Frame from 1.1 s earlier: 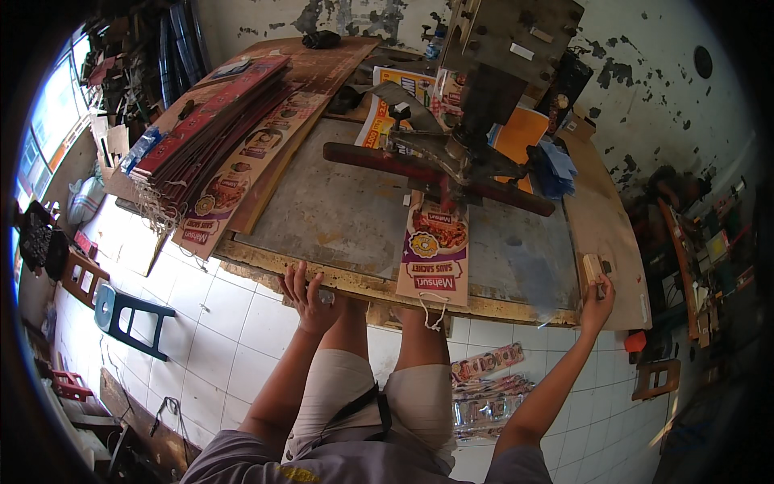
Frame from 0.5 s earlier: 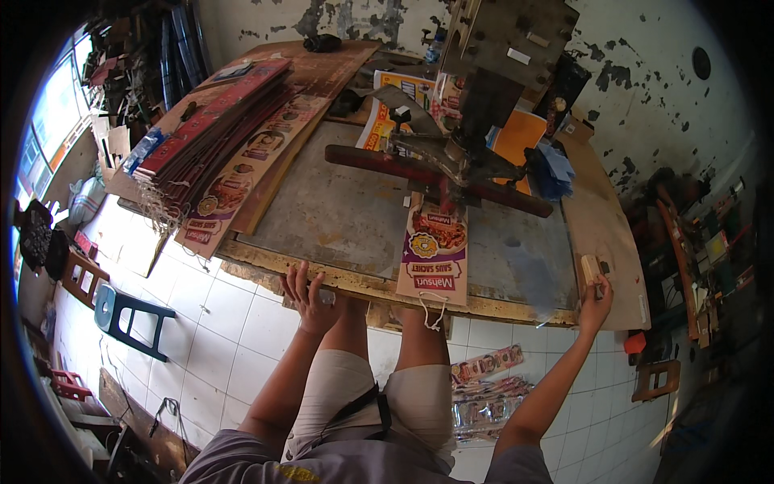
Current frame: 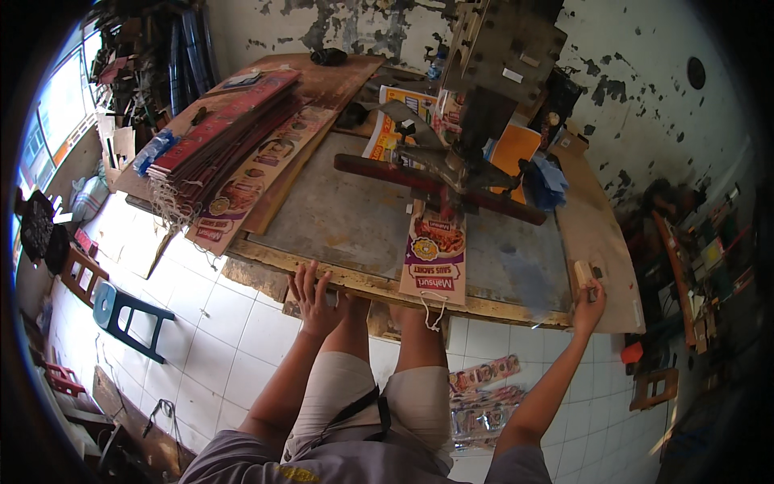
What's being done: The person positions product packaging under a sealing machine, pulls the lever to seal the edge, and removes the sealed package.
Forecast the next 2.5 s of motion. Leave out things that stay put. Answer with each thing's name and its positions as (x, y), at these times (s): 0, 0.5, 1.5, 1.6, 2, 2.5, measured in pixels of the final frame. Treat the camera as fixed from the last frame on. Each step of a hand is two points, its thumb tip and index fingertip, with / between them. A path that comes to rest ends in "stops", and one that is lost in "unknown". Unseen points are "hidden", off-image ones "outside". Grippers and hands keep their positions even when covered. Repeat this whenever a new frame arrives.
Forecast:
left hand: (341, 290)/(328, 272) (337, 293)/(330, 268) (380, 300)/(374, 262) (381, 302)/(383, 261) (386, 299)/(384, 262) (382, 300)/(387, 266)
right hand: (584, 286)/(592, 280) (584, 285)/(597, 277) (473, 317)/(490, 294) (477, 303)/(495, 277) (471, 293)/(489, 266) (477, 301)/(478, 281)

